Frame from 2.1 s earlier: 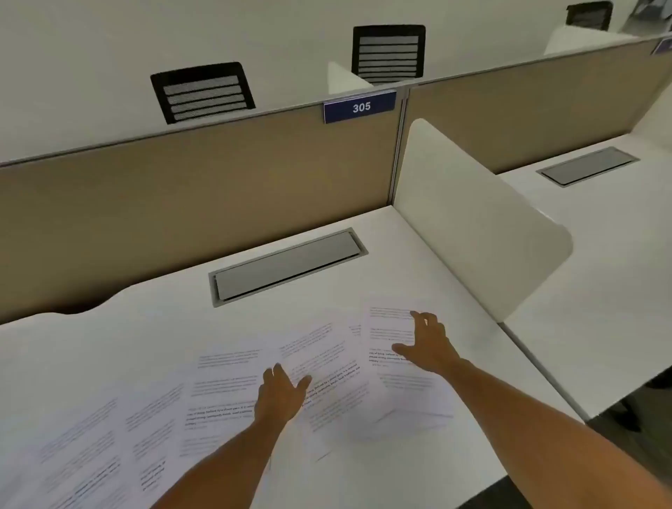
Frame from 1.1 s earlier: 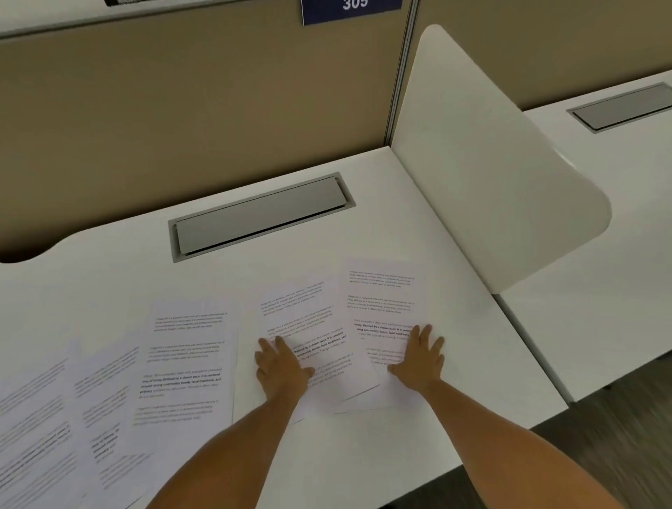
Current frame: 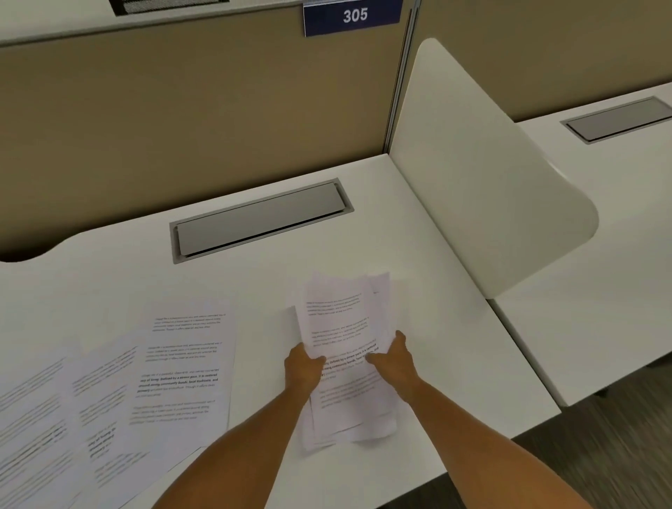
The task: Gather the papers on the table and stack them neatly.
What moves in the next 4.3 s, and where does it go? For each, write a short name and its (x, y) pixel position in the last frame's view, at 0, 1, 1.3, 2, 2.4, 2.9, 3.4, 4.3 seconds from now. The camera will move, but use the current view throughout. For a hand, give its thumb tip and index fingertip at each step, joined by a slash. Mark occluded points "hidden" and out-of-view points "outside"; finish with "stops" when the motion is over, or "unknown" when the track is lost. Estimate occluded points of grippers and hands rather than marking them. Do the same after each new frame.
stack of printed papers: (346, 357) (274, 329) (282, 339) (211, 390) (180, 399) (166, 404) (116, 435) (108, 442)
left hand: (325, 358)/(316, 348) (252, 357)/(234, 333) (259, 360)/(246, 340) (174, 383)/(168, 373) (142, 399)/(146, 387) (133, 405)/(139, 395) (74, 447)/(65, 436) (73, 453)/(49, 450)
right hand: (365, 356)/(394, 332) (313, 340)/(314, 334) (313, 344)/(316, 325) (240, 373)/(240, 364) (208, 388)/(223, 380) (187, 387)/(215, 358) (153, 398)/(156, 382) (145, 405)/(167, 371)

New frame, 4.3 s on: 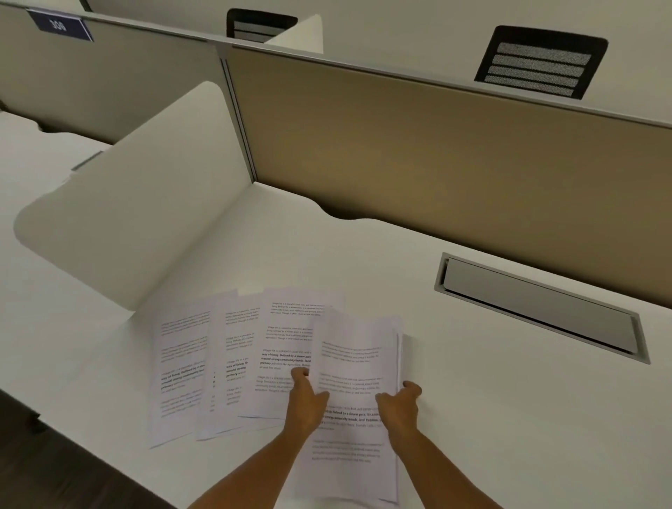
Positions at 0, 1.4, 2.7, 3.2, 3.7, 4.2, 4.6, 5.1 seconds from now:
stack of printed papers: (350, 407) (285, 357) (248, 365) (206, 365) (200, 374) (204, 376) (199, 387) (230, 358)
left hand: (325, 393)/(313, 376) (261, 348)/(244, 336) (227, 356)/(210, 355) (176, 362)/(173, 358) (170, 374)/(154, 378) (175, 376)/(162, 374) (168, 390)/(153, 384) (199, 376)/(191, 358)
right hand: (383, 400)/(403, 383) (311, 344)/(325, 327) (255, 344)/(275, 342) (227, 337)/(235, 331) (221, 351)/(242, 340) (228, 353)/(246, 341) (217, 363)/(237, 351) (253, 358)/(261, 337)

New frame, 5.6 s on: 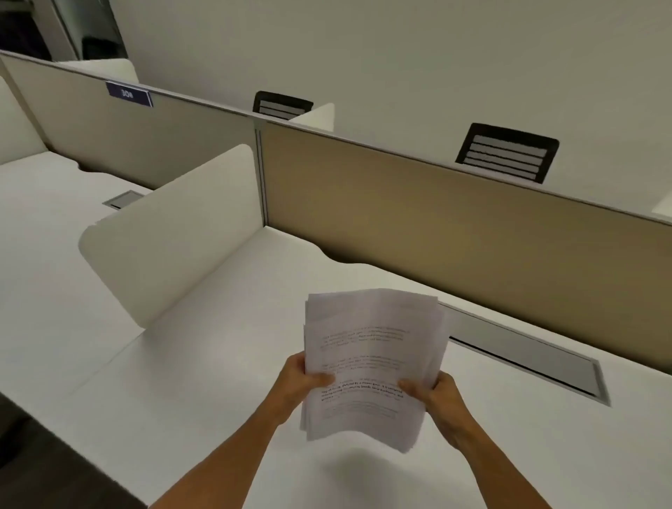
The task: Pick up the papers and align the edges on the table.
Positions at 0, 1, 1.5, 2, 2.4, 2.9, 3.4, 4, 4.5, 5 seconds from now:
stack of printed papers: (370, 367) (430, 418) (425, 413) (434, 420) (433, 418) (428, 426) (427, 419) (436, 421) (428, 414) (425, 414)
left hand: (338, 382)/(334, 359) (405, 407)/(396, 384) (397, 412)/(396, 410) (412, 420)/(412, 394) (401, 416)/(408, 414) (398, 432)/(401, 427) (377, 401)/(347, 328) (395, 383)/(393, 384) (380, 385)/(380, 384) (374, 395)/(380, 385)
right hand: (397, 386)/(400, 373) (459, 421)/(461, 405) (451, 420)/(445, 420) (456, 428)/(458, 404) (455, 430)/(443, 423) (451, 450)/(439, 452) (466, 427)/(456, 429) (478, 426)/(474, 422) (492, 437)/(486, 428) (481, 436)/(475, 425)

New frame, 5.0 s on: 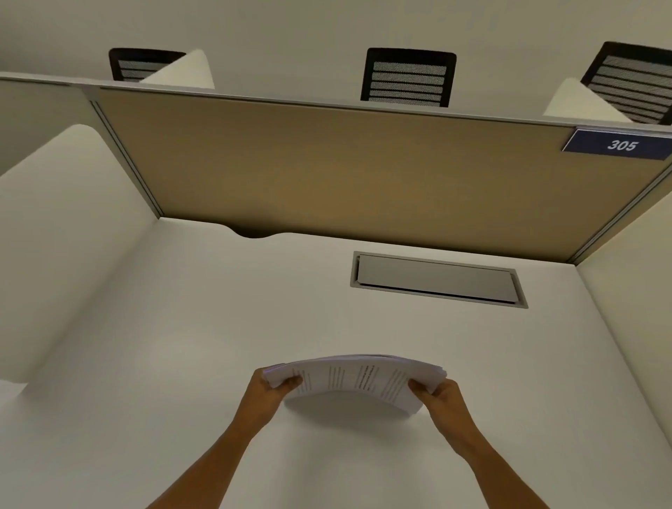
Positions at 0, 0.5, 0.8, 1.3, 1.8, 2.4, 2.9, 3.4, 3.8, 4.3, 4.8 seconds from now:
stack of printed papers: (354, 381) (358, 378) (356, 377) (355, 382) (358, 385) (360, 387) (352, 386) (375, 376) (362, 383) (353, 375) (357, 372)
left hand: (300, 379)/(304, 367) (307, 388)/(312, 375) (305, 382)/(309, 365) (302, 383)/(307, 364) (303, 388)/(307, 372) (304, 396)/(308, 380) (297, 403)/(299, 387) (332, 376)/(321, 317) (332, 354)/(339, 351) (325, 366)/(325, 355) (327, 373)/(324, 353)
right hand: (411, 384)/(403, 376) (403, 385)/(401, 371) (406, 381)/(398, 367) (406, 387)/(401, 373) (411, 390)/(407, 378) (410, 399)/(407, 387) (408, 390)/(404, 390) (399, 341)/(395, 338) (383, 355)/(380, 350) (385, 369)/(378, 365) (387, 363)/(380, 353)

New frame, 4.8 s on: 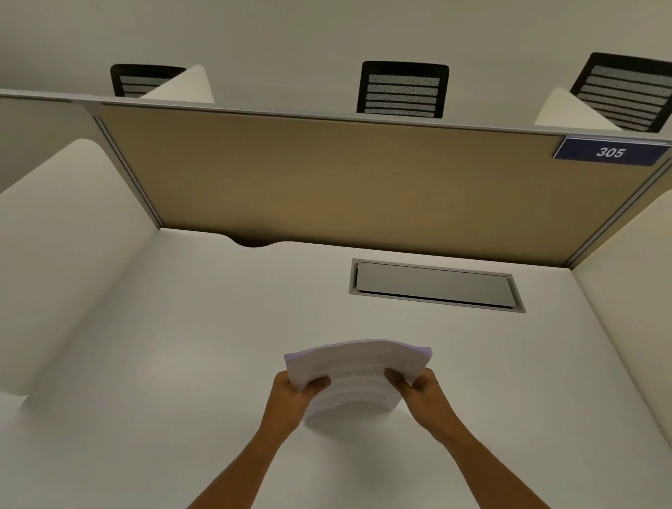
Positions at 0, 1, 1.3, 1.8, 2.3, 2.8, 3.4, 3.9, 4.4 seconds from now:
stack of printed papers: (357, 378) (345, 371) (357, 360) (365, 378) (345, 377) (344, 374) (347, 380) (343, 394) (329, 420)
left hand: (327, 380)/(323, 360) (310, 379)/(307, 362) (319, 341)/(294, 286) (315, 354)/(318, 352) (298, 366)/(298, 364) (296, 379)/(294, 373) (299, 388)/(298, 376) (267, 372)/(271, 363) (297, 405)/(300, 396)
right hand: (386, 368)/(379, 358) (379, 371)/(373, 370) (380, 352)/(375, 344) (394, 371)/(393, 369) (396, 384)/(394, 368) (396, 376)/(392, 371) (398, 388)/(395, 379) (385, 364)/(382, 357) (359, 368)/(351, 359)

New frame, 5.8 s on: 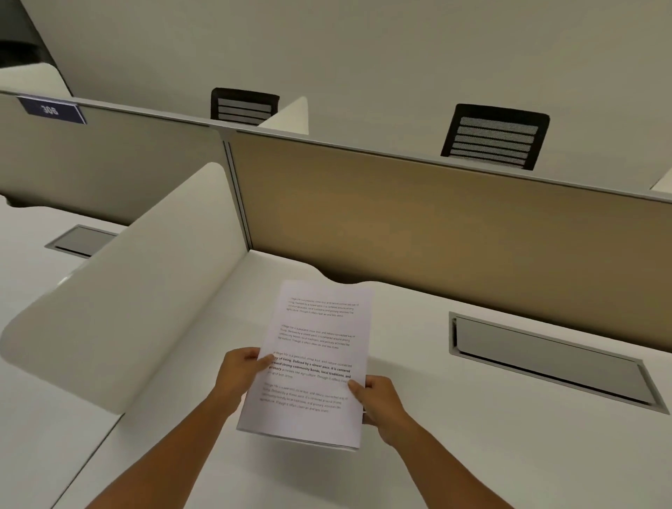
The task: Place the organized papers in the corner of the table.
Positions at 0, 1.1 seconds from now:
stack of printed papers: (312, 362) (266, 305)
left hand: (272, 359)/(272, 359) (235, 304)/(230, 303)
right hand: (348, 382)/(342, 382) (285, 316)/(285, 320)

